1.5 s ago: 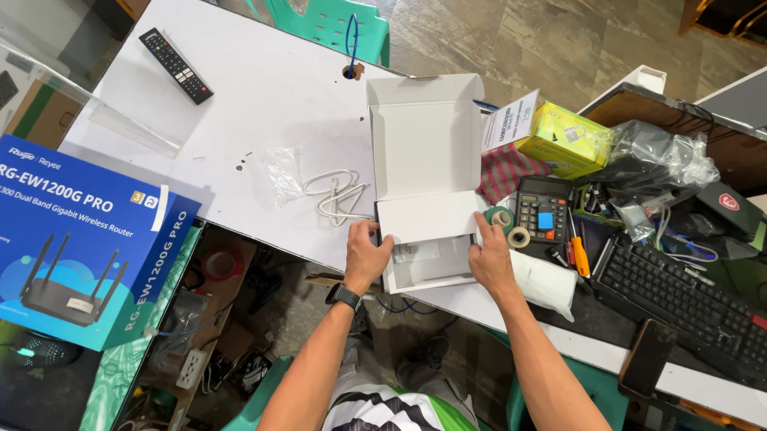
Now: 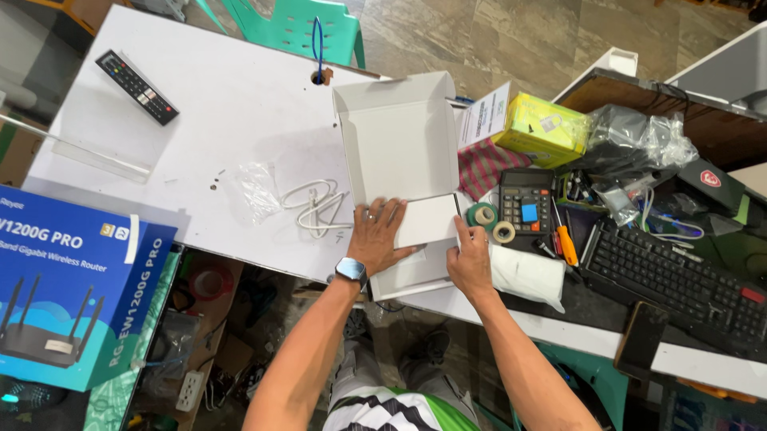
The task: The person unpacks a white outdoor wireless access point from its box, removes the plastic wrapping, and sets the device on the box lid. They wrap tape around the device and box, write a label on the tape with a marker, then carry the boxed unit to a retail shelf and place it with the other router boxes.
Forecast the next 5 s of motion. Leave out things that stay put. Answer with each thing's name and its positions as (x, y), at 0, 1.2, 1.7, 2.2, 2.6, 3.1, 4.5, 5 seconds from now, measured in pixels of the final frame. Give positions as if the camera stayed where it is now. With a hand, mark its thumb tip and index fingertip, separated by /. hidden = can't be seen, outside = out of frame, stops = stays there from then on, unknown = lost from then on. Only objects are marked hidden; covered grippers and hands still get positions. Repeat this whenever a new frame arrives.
white device in plastic wrap: (527, 275) (527, 275) (527, 275) (527, 275) (511, 256) (447, 249) (409, 258) (409, 258)
left hand: (414, 251)/(401, 201) (416, 247)/(404, 203) (394, 242)/(397, 214) (396, 249)/(395, 202) (470, 282)/(474, 245) (411, 248)/(401, 224) (317, 184)/(319, 170) (327, 183)/(338, 171)
right hand: (457, 249)/(457, 217) (455, 252)/(457, 220) (449, 251)/(440, 225) (485, 244)/(480, 213) (502, 283)/(505, 234) (477, 269)/(476, 218) (466, 172)/(459, 159) (489, 155)/(463, 153)

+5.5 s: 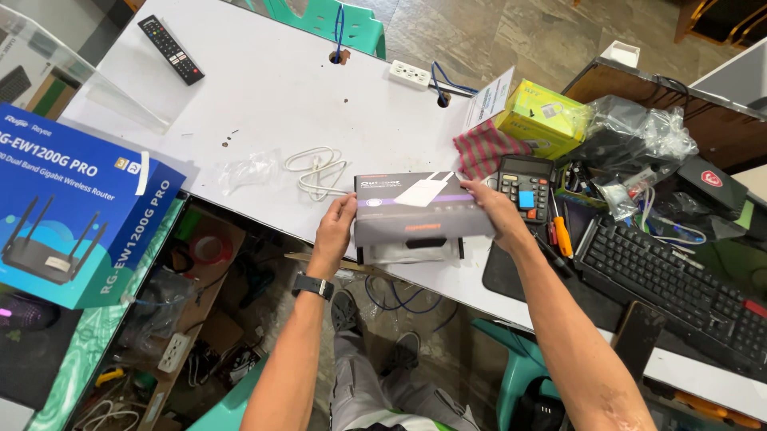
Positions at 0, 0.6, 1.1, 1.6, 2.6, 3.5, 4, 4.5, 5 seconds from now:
black Comfast access point box: (413, 218) (410, 227) (409, 228) (407, 229) (415, 196) (421, 199) (416, 199) (422, 198) (411, 198)
left hand: (351, 200)/(359, 197) (360, 232)/(351, 226) (384, 241)/(349, 226) (382, 243)/(348, 226) (350, 193)/(343, 177) (366, 206)/(368, 181) (366, 202)/(367, 186) (396, 200)/(402, 181) (398, 201)/(403, 183)
right hand: (475, 183)/(462, 186) (455, 219)/(458, 213) (453, 232)/(459, 232) (445, 236)/(462, 238) (484, 188)/(477, 162) (472, 209)/(468, 186) (460, 201)/(467, 182) (457, 202)/(463, 189) (425, 202)/(420, 187)

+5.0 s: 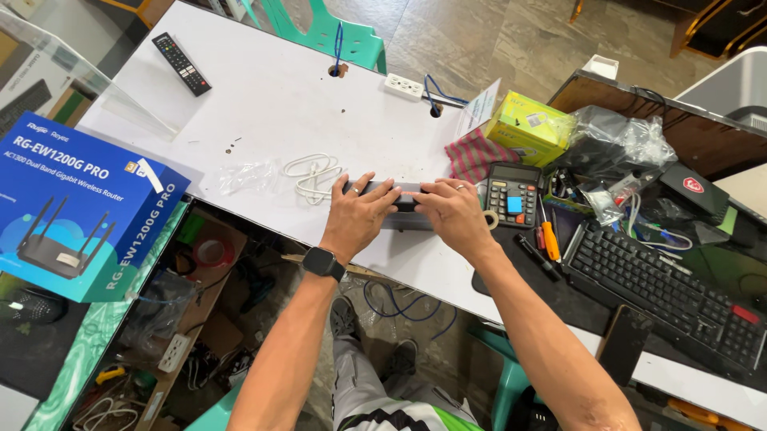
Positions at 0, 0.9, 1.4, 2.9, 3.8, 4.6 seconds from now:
black Comfast access point box: (404, 204) (405, 207) (408, 239) (403, 213) stops
small cream masking tape roll: hidden hidden hidden (444, 211) (432, 200) (428, 203)
left hand: (394, 208)/(399, 190) (388, 216)/(401, 201) (395, 296)/(395, 242) (428, 220)/(430, 208) (432, 216)/(424, 180) (424, 206)/(417, 185)
right hand: (419, 208)/(414, 195) (421, 222)/(409, 210) (438, 262)/(452, 240) (443, 231)/(446, 211) (446, 214)/(445, 200) (448, 211)/(439, 221)

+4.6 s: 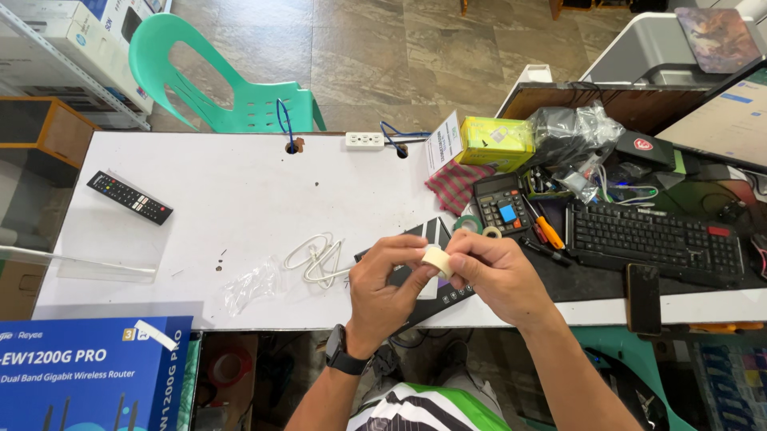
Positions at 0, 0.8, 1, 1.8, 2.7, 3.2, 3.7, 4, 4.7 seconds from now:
small cream masking tape roll: (437, 260) (422, 258) (422, 255) (419, 240) (429, 249) (427, 243) (412, 245) (411, 249) (430, 255)
left hand: (437, 267)/(423, 250) (417, 254)/(415, 241) (415, 252)/(417, 236) (412, 237)/(410, 217) (416, 252)/(412, 248) (413, 247)/(412, 243) (394, 242)/(395, 231) (384, 254)/(372, 251) (367, 277)/(352, 281)
right hand: (457, 260)/(451, 270) (434, 265)/(435, 253) (437, 256)/(433, 247) (419, 258)/(427, 240) (435, 274)/(438, 257) (426, 254)/(444, 253) (411, 243)/(420, 251) (403, 251)/(416, 255) (423, 257)/(434, 262)

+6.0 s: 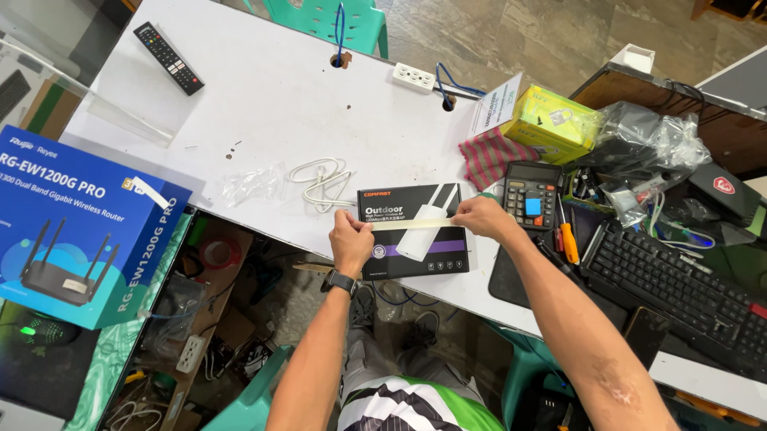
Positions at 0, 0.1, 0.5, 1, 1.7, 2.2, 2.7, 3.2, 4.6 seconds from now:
small cream masking tape roll: (461, 220) (459, 221) (456, 221) (454, 221) (456, 222) (456, 222) (458, 225) hidden (429, 230)
left hand: (366, 223)/(352, 222) (366, 224)/(351, 223) (364, 226)/(352, 223) (362, 228)/(348, 217) (405, 250)/(387, 220) (441, 234)/(446, 222) (447, 226)/(452, 225) (444, 224)/(450, 224) (418, 227)/(420, 230)
right hand: (455, 219)/(460, 224) (451, 221)/(457, 221) (450, 219)/(457, 221) (448, 220)/(453, 220) (448, 222)/(455, 224) (455, 223)/(454, 220) (454, 224)/(458, 225) (462, 238)/(450, 231) (434, 230)/(425, 234)

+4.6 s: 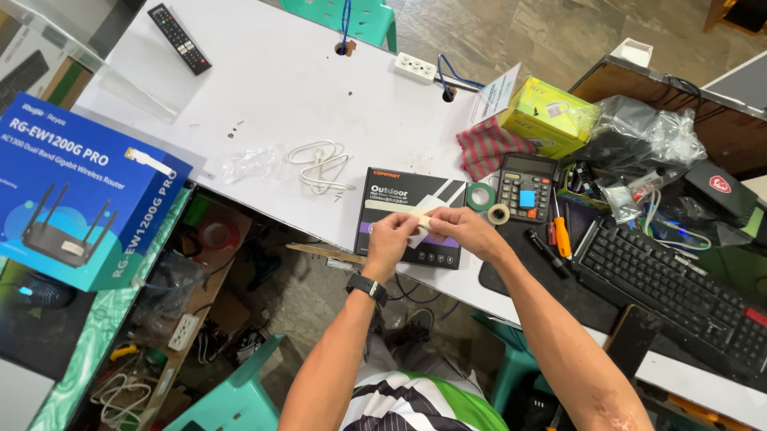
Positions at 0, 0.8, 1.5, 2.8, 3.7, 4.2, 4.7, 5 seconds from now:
black Comfast access point box: (411, 218) (411, 218) (411, 218) (411, 218) (411, 218) (428, 220) (433, 219) (433, 217)
small cream masking tape roll: (427, 223) (460, 227) (473, 230) (467, 231) hidden hidden (523, 275) hidden
black marker pen: (548, 254) (548, 254) (548, 254) (548, 254) (548, 254) (548, 254) (547, 252) (547, 229)
left hand: (416, 219)/(418, 223) (391, 219)/(388, 226) (386, 221)/(381, 226) (423, 243)/(427, 215) (450, 254)/(455, 233) (451, 263)/(455, 231) (454, 260)/(461, 230) (455, 248)/(456, 218)
right hand: (431, 222)/(423, 226) (450, 226)/(453, 226) (458, 231)/(483, 239) (456, 229)/(475, 234) (459, 235)/(461, 236) (485, 253)/(486, 250) (548, 266)/(556, 252) (538, 236)/(547, 225)

